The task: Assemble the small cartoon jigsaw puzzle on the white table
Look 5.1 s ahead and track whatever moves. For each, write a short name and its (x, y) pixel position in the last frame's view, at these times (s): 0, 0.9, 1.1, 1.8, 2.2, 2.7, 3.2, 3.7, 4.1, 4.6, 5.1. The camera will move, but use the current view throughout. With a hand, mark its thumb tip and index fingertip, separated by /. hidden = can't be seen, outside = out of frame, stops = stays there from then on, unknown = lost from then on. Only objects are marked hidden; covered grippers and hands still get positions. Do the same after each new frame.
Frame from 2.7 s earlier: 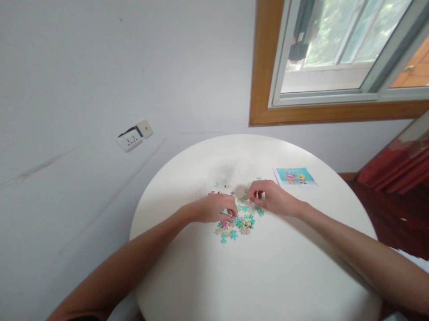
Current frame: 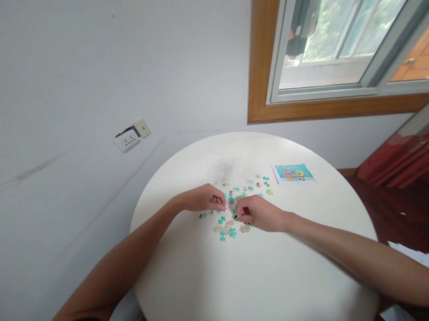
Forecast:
pink jigsaw piece: (224, 209) (205, 186) (203, 186) (207, 184) stops
teal jigsaw piece: hidden hidden hidden hidden hidden (228, 228) (226, 239) (228, 249) stops
teal, red and yellow jigsaw piece: hidden hidden hidden hidden hidden (243, 230) (252, 247) stops
left hand: (226, 211)/(223, 211) (205, 188)/(203, 191) (204, 188)/(201, 190) (210, 180)/(210, 182) (225, 204)/(224, 203) (227, 233)/(231, 230) (230, 240)/(229, 243) (217, 235)/(221, 227) (215, 235)/(218, 226) (215, 223)/(211, 226) (215, 229)/(214, 230)
right hand: (241, 219)/(243, 220) (250, 197)/(255, 199) (250, 196)/(255, 198) (274, 196)/(274, 198) (267, 200)/(267, 201) (247, 231)/(250, 232) (257, 242)/(263, 248) (245, 230)/(249, 230) (249, 230)/(251, 237) (232, 235)/(229, 233) (228, 228)/(226, 233)

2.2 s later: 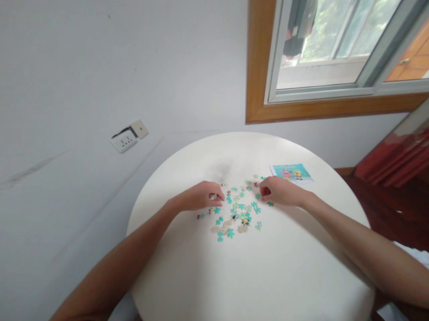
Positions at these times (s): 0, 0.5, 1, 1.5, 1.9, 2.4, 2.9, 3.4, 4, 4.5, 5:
teal jigsaw piece: hidden (226, 229) (224, 240) (225, 249) stops
teal, red and yellow jigsaw piece: hidden (241, 230) (250, 246) stops
blue and pink jigsaw piece: hidden hidden hidden hidden hidden hidden (222, 221) (267, 237) stops
left hand: (223, 205)/(222, 204) (225, 233)/(229, 230) (227, 240)/(226, 243) (215, 235)/(219, 227) (213, 236)/(216, 226) (213, 224)/(208, 227) (213, 229)/(211, 230) (222, 225)/(225, 226) (226, 225)/(224, 227) (233, 222)/(231, 216) (225, 207)/(224, 205)
right hand: (265, 199)/(265, 200) (245, 231)/(247, 232) (254, 242)/(260, 248) (243, 230)/(247, 230) (246, 230)/(249, 237) (230, 235)/(227, 233) (226, 229)/(224, 233) (268, 232)/(272, 240) (237, 217)/(234, 213) (243, 214)/(245, 214) (262, 199)/(259, 200)

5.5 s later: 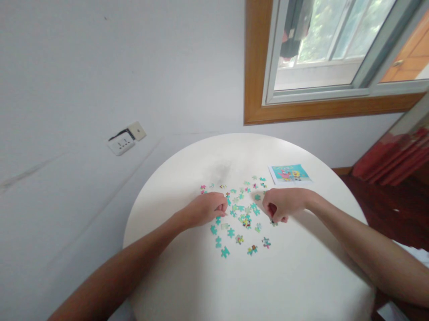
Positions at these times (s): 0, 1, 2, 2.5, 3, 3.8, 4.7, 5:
pile of jigsaw pieces: (238, 215) (235, 217) (238, 216) (241, 215) (241, 221) (240, 227) stops
cartoon reference picture card: (290, 174) (290, 174) (290, 174) (290, 174) (290, 174) (290, 174) (277, 173) (287, 170)
left hand: (223, 213)/(221, 214) (224, 190)/(222, 178) (227, 189)/(231, 183) (233, 196)/(235, 186) (240, 212)/(244, 194) (227, 214)/(229, 193) (229, 185)/(230, 176) (229, 184)/(231, 176)
right hand: (279, 222)/(277, 221) (237, 206)/(234, 189) (274, 203)/(275, 203) (251, 186)/(243, 183) (246, 209)/(238, 191) (254, 210)/(246, 192) (281, 176)/(280, 165) (292, 172)/(290, 162)

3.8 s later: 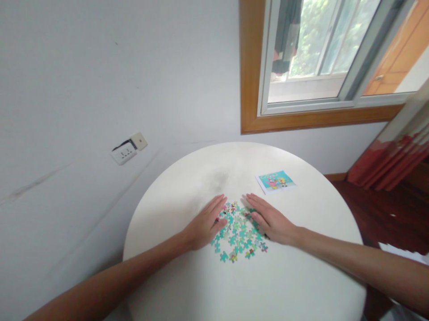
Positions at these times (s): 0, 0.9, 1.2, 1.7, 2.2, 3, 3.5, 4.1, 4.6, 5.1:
cartoon reference picture card: (276, 182) (273, 179) (283, 176) (288, 176) stops
left hand: (226, 219)/(227, 199) (227, 191)/(229, 183) (227, 191)/(229, 183) (227, 191)/(231, 189) (228, 195)/(232, 194) (238, 208)/(243, 206) (226, 190)/(228, 191) (226, 192)/(227, 192) (227, 191)/(227, 192) (239, 226)/(239, 227)
right hand: (252, 215)/(244, 198) (277, 182)/(276, 171) (287, 178)/(286, 169) (245, 174)/(243, 177) (248, 182)/(246, 185) (247, 182)/(246, 185) (248, 182)/(245, 184) stops

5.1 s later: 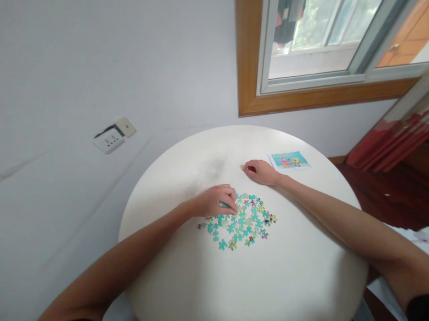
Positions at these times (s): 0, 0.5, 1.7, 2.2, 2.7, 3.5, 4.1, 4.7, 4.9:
left hand: (237, 214)/(237, 215) (237, 215)/(238, 217) (224, 186)/(225, 188) (223, 187)/(224, 187) (224, 186)/(224, 188) (225, 187)/(227, 187) (229, 195)/(235, 195) (231, 199)/(231, 199) (230, 198)/(231, 199)

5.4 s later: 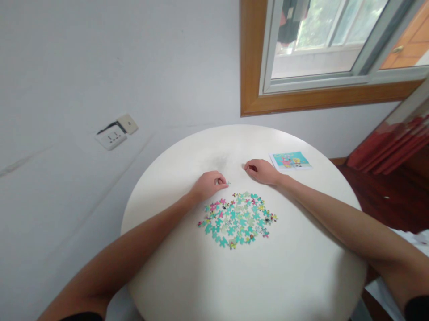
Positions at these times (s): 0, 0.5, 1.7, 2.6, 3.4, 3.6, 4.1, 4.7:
light teal jigsaw piece: (207, 209) (207, 209) (212, 208) (209, 201) (207, 188) (216, 176) (224, 177) (227, 179)
left hand: (227, 184)/(225, 185) (228, 183)/(228, 180) (214, 213)/(215, 209) (211, 204)/(210, 202) (208, 193)/(205, 191) (218, 176)/(216, 174) (223, 176)/(224, 175) (226, 184)/(228, 179)
right hand: (248, 170)/(245, 171) (248, 170)/(245, 171) (248, 170)/(245, 171) (248, 171)/(245, 171) (246, 172)/(241, 172) (239, 181)/(231, 183) (236, 186)/(227, 186) (236, 177)/(232, 178)

